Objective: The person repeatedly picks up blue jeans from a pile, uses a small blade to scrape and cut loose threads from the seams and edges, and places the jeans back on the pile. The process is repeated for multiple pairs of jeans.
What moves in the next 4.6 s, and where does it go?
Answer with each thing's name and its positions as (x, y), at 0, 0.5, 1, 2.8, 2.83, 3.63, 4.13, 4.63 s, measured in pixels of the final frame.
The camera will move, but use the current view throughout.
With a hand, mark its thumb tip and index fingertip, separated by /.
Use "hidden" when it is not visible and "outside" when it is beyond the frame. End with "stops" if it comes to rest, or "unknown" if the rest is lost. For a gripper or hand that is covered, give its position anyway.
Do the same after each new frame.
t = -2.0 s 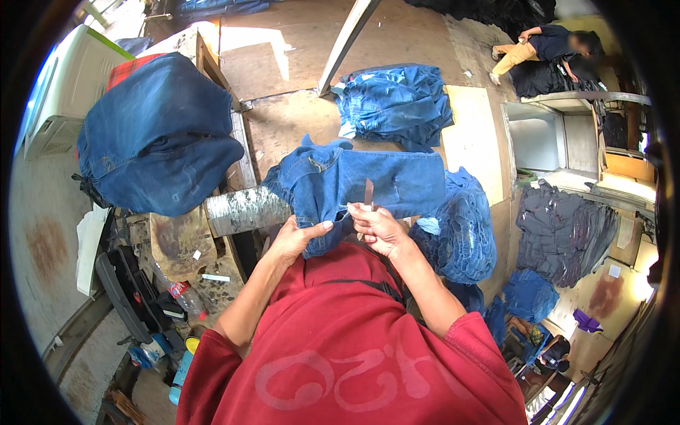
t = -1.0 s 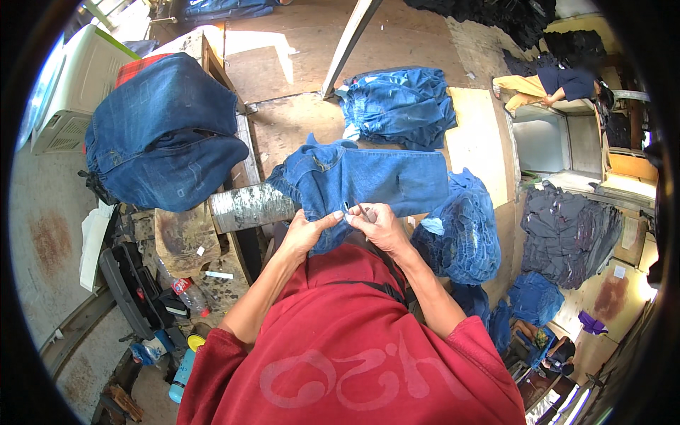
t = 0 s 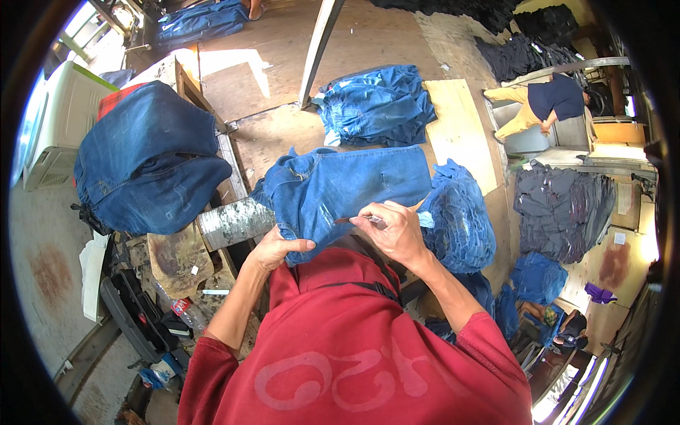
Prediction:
blue jeans with frayed rips: (335, 193) (334, 192) (328, 190) (373, 181) (373, 182) (379, 176) stops
flat-bladed knife: (370, 220) (371, 215) (363, 203) (390, 161) (390, 161) (396, 178) (403, 176) (403, 177)
left hand: (312, 247)/(313, 221) (306, 247)/(312, 226) (302, 246)/(309, 224) (353, 189)/(348, 189) (358, 190)/(353, 190) (383, 186)/(377, 186) stops
right hand: (354, 221)/(363, 219) (353, 216)/(362, 211) (344, 202)/(349, 193) (393, 160)/(390, 171) (393, 160)/(390, 171) (388, 179)/(394, 195) (395, 177)/(394, 186) (395, 179)/(393, 186)

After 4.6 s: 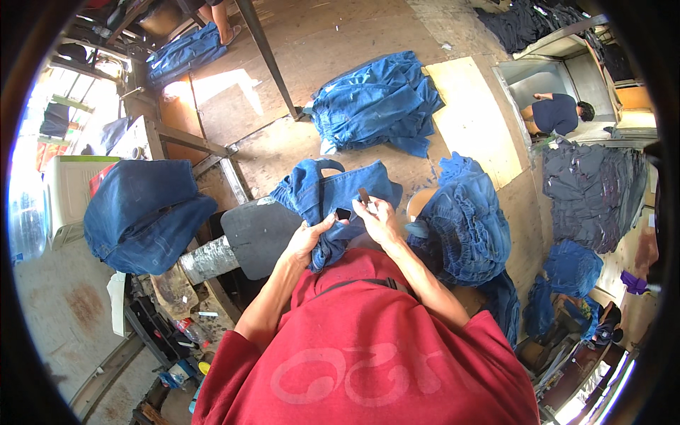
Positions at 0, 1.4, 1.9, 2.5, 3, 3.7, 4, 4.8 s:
flat-bladed knife: (365, 198) (355, 203) (364, 201) (350, 205) (353, 208) (365, 204) (360, 201) (364, 214)
left hand: (334, 216)/(336, 213) (338, 217)/(339, 214) (335, 216)/(338, 214) (337, 217)/(339, 215) (336, 217)/(339, 216) (335, 218)/(337, 217) (335, 218)/(337, 215) (335, 242)/(335, 217)
right hand: (353, 203)/(357, 208) (343, 213)/(346, 217) (349, 209)/(351, 215) (341, 215)/(345, 217) (343, 214)/(347, 216) (348, 214)/(351, 219) (346, 214)/(348, 218) (361, 214)/(370, 211)

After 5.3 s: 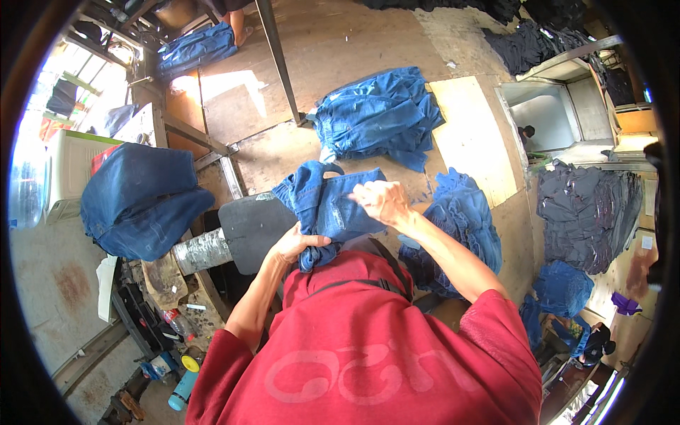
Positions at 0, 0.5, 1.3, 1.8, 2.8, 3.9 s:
flat-bladed knife: (353, 195) (355, 181) (339, 199) (359, 194) (339, 203) (337, 211)
left hand: (328, 243)/(329, 217) (330, 227)/(330, 216) (330, 225)/(332, 218) (330, 236)/(331, 216) (323, 224)/(325, 218) (326, 221)/(329, 218)
right hand: (353, 203)/(359, 200) (350, 196)/(362, 200) (335, 213)/(341, 218) (355, 205)/(360, 201) (331, 213)/(339, 222) (329, 218)/(341, 224)

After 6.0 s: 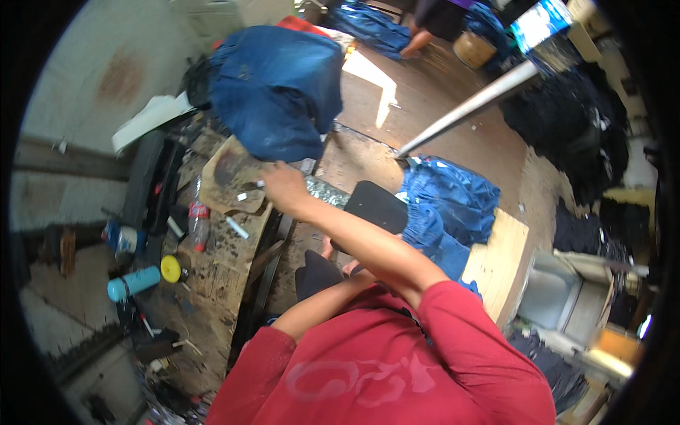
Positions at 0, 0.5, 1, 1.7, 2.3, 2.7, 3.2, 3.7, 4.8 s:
blue jeans with frayed rips: (433, 239) (379, 236) (383, 231) (468, 197) (455, 201) stops
blue elastic-waist jeans: (451, 332) (451, 332) (451, 332) (450, 336) (460, 330) (493, 312) (423, 256) (381, 232) (424, 260)
left hand: (400, 266)/(402, 248) (387, 225)/(391, 224) (409, 217)/(402, 213) (521, 201)/(522, 198) (473, 269)/(474, 267) (518, 297)/(505, 308) (420, 223)/(420, 232) (345, 183)/(347, 189) (433, 301)/(451, 285)
right hand: (260, 184)/(261, 178) (439, 238)/(443, 226) (474, 288)/(465, 290) (452, 324)/(453, 331) (466, 334)/(470, 335) (491, 311)/(504, 311) (385, 289)/(404, 284) (443, 295)/(427, 294) (530, 308)/(525, 302)

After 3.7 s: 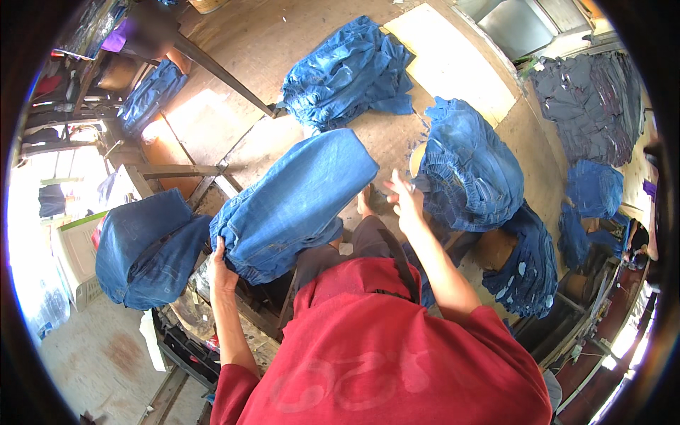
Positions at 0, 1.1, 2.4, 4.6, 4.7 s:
blue elastic-waist jeans: (292, 204) (346, 169) (346, 151) (317, 212) (317, 212)
small razor blade: (204, 318) (204, 318) (204, 318) (359, 207) (355, 200)
left hand: (217, 236)/(230, 229) (393, 189)/(385, 158) (302, 198)/(277, 173) (320, 152)/(308, 159) (320, 152)/(308, 159)
right hand: (394, 172)/(389, 182) (472, 80)/(461, 80) (437, 65)/(440, 66) (337, 184)/(334, 179) (335, 182)/(332, 177)

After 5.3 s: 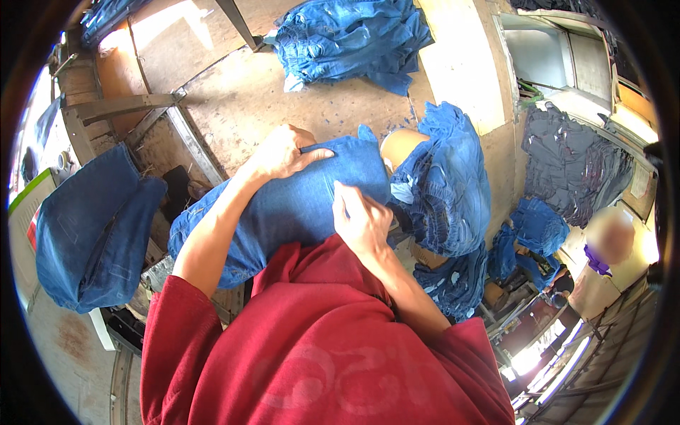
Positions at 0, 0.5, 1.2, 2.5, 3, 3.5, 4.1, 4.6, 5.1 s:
blue elastic-waist jeans: (295, 207) (294, 207) (296, 207) (282, 208) (270, 217) (263, 206) stops
small razor blade: (336, 184) (343, 207) (343, 186) hidden hidden (259, 198) stops
left hand: (329, 155)/(308, 155) (330, 155)/(308, 155) (328, 149)/(308, 153) (250, 196)/(235, 160) (251, 193)/(239, 183) (252, 186)/(240, 179) (253, 186)/(243, 178) stops
right hand: (338, 198)/(340, 192) (347, 212)/(347, 211) (345, 193)/(347, 192) (389, 177)/(395, 188) (319, 212)/(323, 201) (260, 216)/(257, 204) (260, 211)/(260, 214) stops

